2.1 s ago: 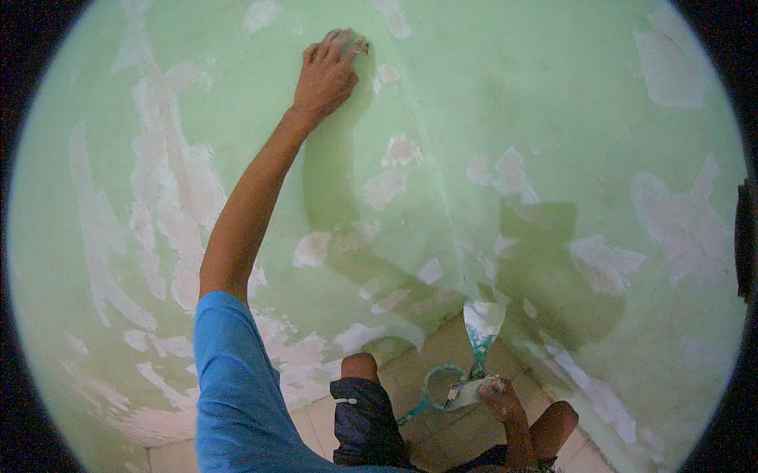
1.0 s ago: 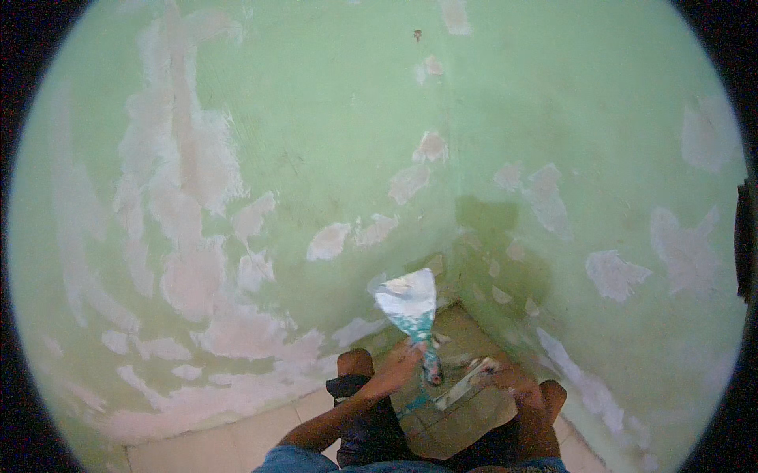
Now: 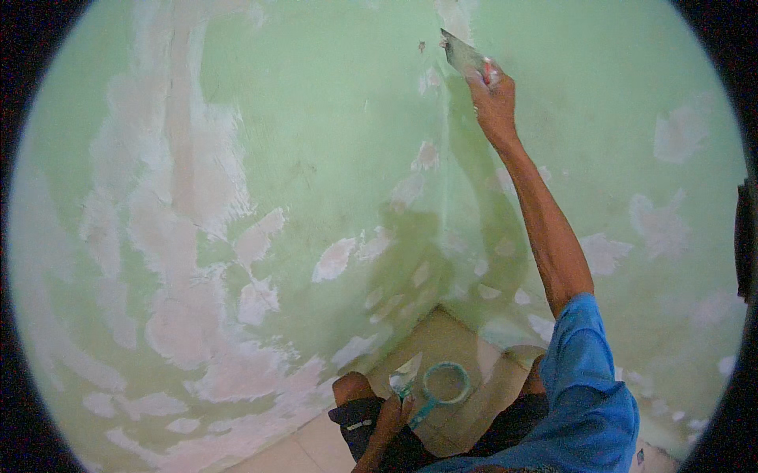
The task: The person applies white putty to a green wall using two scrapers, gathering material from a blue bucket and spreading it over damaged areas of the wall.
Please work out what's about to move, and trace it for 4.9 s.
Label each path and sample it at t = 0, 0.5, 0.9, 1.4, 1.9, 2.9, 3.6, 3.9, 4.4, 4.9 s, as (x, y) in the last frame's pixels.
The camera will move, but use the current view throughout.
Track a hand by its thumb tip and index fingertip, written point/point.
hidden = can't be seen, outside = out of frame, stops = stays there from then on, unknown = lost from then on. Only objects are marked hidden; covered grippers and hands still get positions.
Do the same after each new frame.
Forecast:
teal-handled putty knife: (404, 381) (405, 379) (415, 379) (413, 378) (416, 376) (418, 375) (421, 374) (425, 371) (429, 373) (405, 317)
rectangular scraper with orange edge: (465, 58) (437, 47) (432, 92) (418, 66) (407, 79) (410, 90) (460, 83) (420, 76) (434, 53) (440, 103)
left hand: (411, 401)/(405, 394) (412, 399)/(406, 388) (421, 398)/(413, 388) (418, 399)/(407, 391) (419, 399)/(407, 390) (421, 399)/(408, 387) (423, 394)/(415, 381) (424, 394)/(417, 381) (425, 396)/(418, 381) (414, 353)/(405, 335)
right hand: (470, 71)/(470, 67) (437, 73)/(443, 37) (445, 117)/(436, 84) (434, 87)/(421, 60) (415, 102)/(413, 66) (410, 108)/(415, 83) (461, 99)/(462, 89) (418, 95)/(428, 64) (432, 71)/(435, 50) (448, 116)/(440, 113)

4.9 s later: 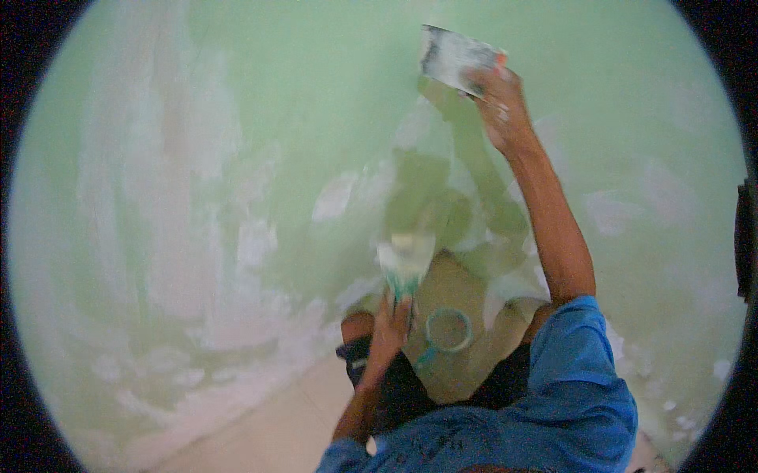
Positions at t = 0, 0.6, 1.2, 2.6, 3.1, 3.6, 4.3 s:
teal-handled putty knife: (404, 272) (405, 223) (381, 272) (427, 317) (432, 315) (427, 317) (425, 318)
rectangular scraper with orange edge: (461, 61) (446, 207) (536, 49) (496, 19) (504, 3) (487, 25) (495, 62)
left hand: (409, 309)/(403, 290) (413, 251)/(403, 247) (401, 296)/(390, 293) (437, 336)/(432, 333) (441, 332)/(437, 330) (437, 335)/(431, 332) (435, 336)/(427, 332)
right hand: (468, 77)/(460, 71) (464, 239)/(448, 205) (538, 59)/(539, 55) (494, 36)/(499, 5) (502, 14)/outside (492, 48)/(495, 16) (505, 76)/(503, 49)

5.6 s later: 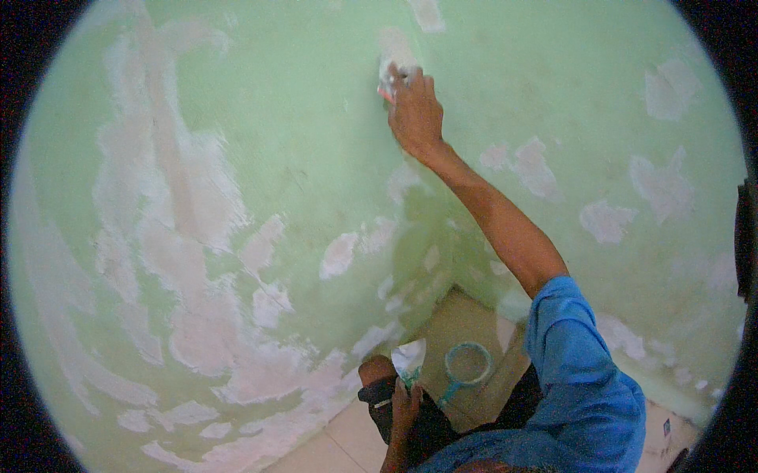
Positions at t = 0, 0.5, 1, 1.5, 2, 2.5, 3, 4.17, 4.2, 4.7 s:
teal-handled putty knife: (409, 365) (408, 366) (407, 369) (390, 245) (410, 253) (404, 283) (399, 300) (403, 305) (404, 304) (402, 315)
rectangular scraper with orange edge: (390, 80) (385, 83) (395, 62) (447, 175) (439, 224) (433, 63) (436, 96) (424, 74) (427, 68) (427, 61)
small gray piece of sandpaper: hidden hidden hidden hidden hidden (424, 311) (416, 328) (419, 334) (420, 332) (420, 344)
left hand: (417, 385)/(405, 376) (420, 383)/(414, 380) (416, 385)/(414, 385) (393, 274)/(394, 273) (416, 272)/(413, 268) (414, 301)/(417, 301) (415, 326)/(406, 317) (409, 321)/(416, 327) (411, 320)/(417, 327) (415, 333)/(415, 338)
right hand: (401, 94)/(402, 68) (403, 93)/(401, 76) (419, 79)/(410, 59) (447, 187)/(441, 178) (456, 237)/(434, 218) (443, 74)/(441, 58) (434, 105)/(429, 88) (420, 87)/(424, 66) (422, 81)/(426, 62) (421, 73)/(427, 55)

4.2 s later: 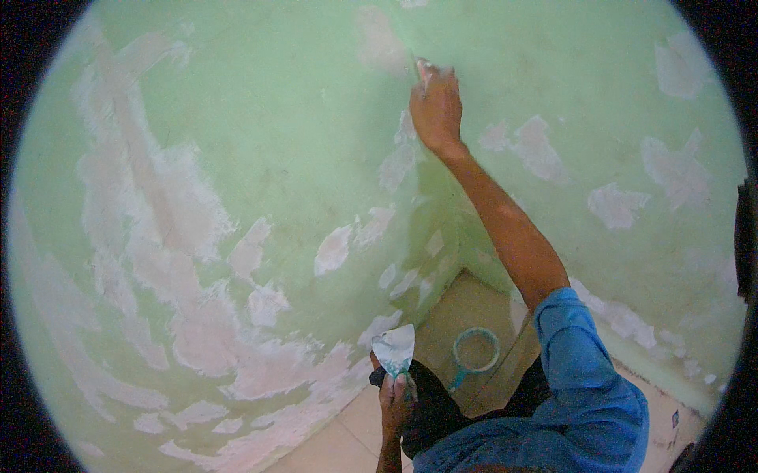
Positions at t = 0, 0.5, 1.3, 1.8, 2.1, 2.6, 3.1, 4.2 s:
teal-handled putty knife: (394, 357) (394, 364) (391, 369) (385, 369) (387, 369) (394, 368) (390, 368) (388, 372)
rectangular scraper with orange edge: (422, 72) (420, 63) (406, 61) (396, 39) (376, 52) (393, 57) (394, 64) (372, 45)
left hand: (401, 377)/(407, 381) (406, 385)/(406, 388) (401, 390)/(398, 389) (397, 389)/(398, 390) (397, 389)/(399, 393) (403, 393)/(401, 393) (399, 388)/(402, 390) (395, 392)/(399, 392)
right hand: (414, 90)/(420, 64) (413, 80)/(420, 53) (398, 88)/(404, 55) (408, 60)/(398, 34) (397, 71)/(383, 48) (397, 77)/(403, 55) (393, 82)/(401, 63) (379, 61)/(378, 45)

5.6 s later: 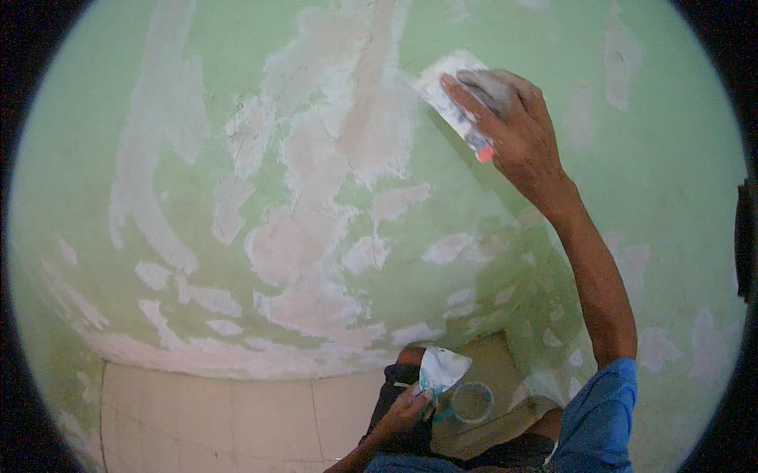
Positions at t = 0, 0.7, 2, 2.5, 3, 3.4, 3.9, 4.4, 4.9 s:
teal-handled putty knife: (436, 377) (434, 375) (427, 369) (426, 368) (423, 364) (418, 356) (423, 293) (424, 306) (445, 312)
rectangular scraper with orange edge: (459, 103) (434, 82) outside outside outside (433, 134) (491, 282) (478, 284) (502, 294)
left hand: (429, 393)/(435, 387) (424, 398)/(427, 393) (425, 388)/(426, 386) (424, 390)/(427, 384) (414, 384)/(420, 383) (416, 376)/(421, 375) (419, 318)/(426, 316) (428, 313)/(426, 294) (439, 314)/(445, 324)
right hand: (483, 123)/(452, 84) (453, 104)/(438, 58) (448, 21)/outside outside (482, 25)/outside (458, 148)/(427, 114) (500, 312)/(498, 285) (490, 302)/(488, 290) (514, 311)/(498, 296)

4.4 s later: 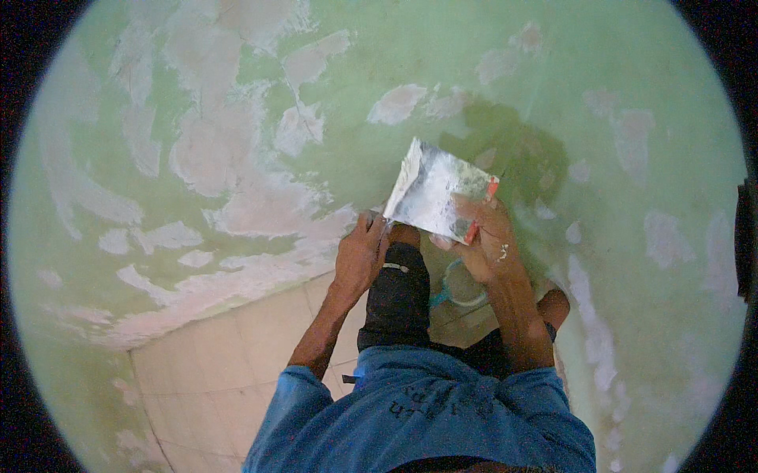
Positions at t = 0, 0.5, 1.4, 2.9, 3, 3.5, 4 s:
teal-handled putty knife: (381, 216) (394, 231) (412, 231) (134, 334) (135, 338) (128, 327) (132, 334)
rectangular scraper with orange edge: (441, 193) (461, 213) (521, 165) (198, 63) (162, 70) (213, 66) (196, 2)
left hand: (387, 225)/(384, 203) (384, 235)/(397, 244) (383, 247)/(396, 221) (131, 350)/(131, 355) (130, 352)/(130, 358) (125, 344)/(124, 352) (129, 350)/(126, 358)
right hand: (454, 214)/(454, 199) (477, 233)/(455, 216) (529, 195)/(520, 181) (189, 94)/(227, 34) (166, 99)/(198, 38) (185, 85)/(225, 50) (169, 39)/outside

